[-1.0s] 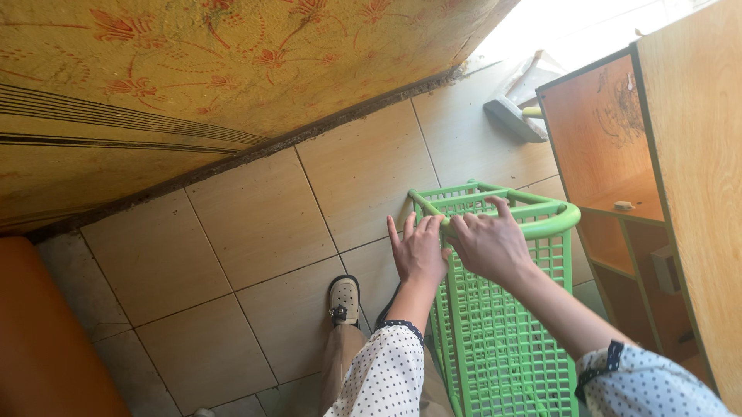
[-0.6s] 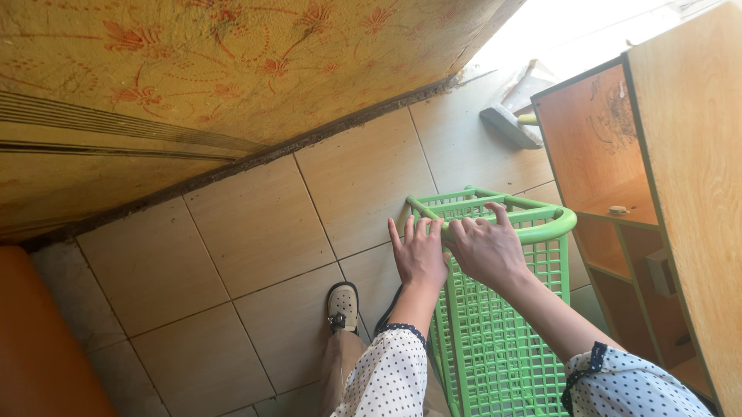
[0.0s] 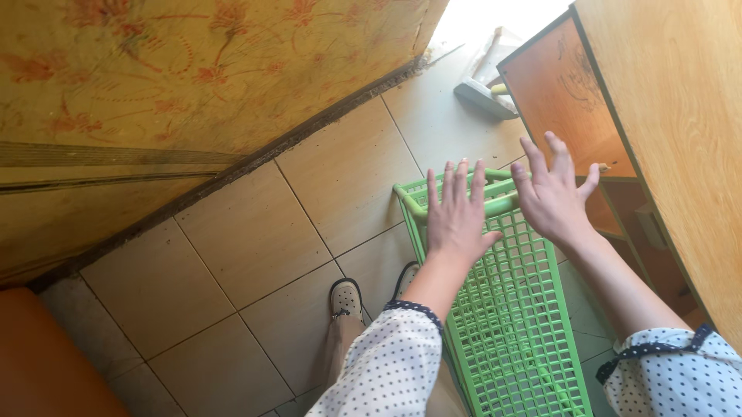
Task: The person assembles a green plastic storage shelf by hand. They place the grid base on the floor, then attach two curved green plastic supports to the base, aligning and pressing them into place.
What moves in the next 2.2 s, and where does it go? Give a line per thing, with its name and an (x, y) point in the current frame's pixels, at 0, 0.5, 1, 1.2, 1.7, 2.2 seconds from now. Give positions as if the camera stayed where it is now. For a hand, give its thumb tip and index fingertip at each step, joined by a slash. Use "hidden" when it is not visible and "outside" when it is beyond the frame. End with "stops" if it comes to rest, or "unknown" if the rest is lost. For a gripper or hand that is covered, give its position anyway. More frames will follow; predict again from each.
left hand: (499, 237)/(477, 159) (485, 227)/(521, 157) (470, 219)/(514, 153) (472, 215)/(510, 146) (433, 253)/(432, 175) (457, 267)/(466, 139)
right hand: (515, 169)/(523, 142) (520, 167)/(528, 140) (515, 165)/(527, 137) (513, 158)/(538, 126) (561, 247)/(591, 207) (572, 249)/(619, 164)

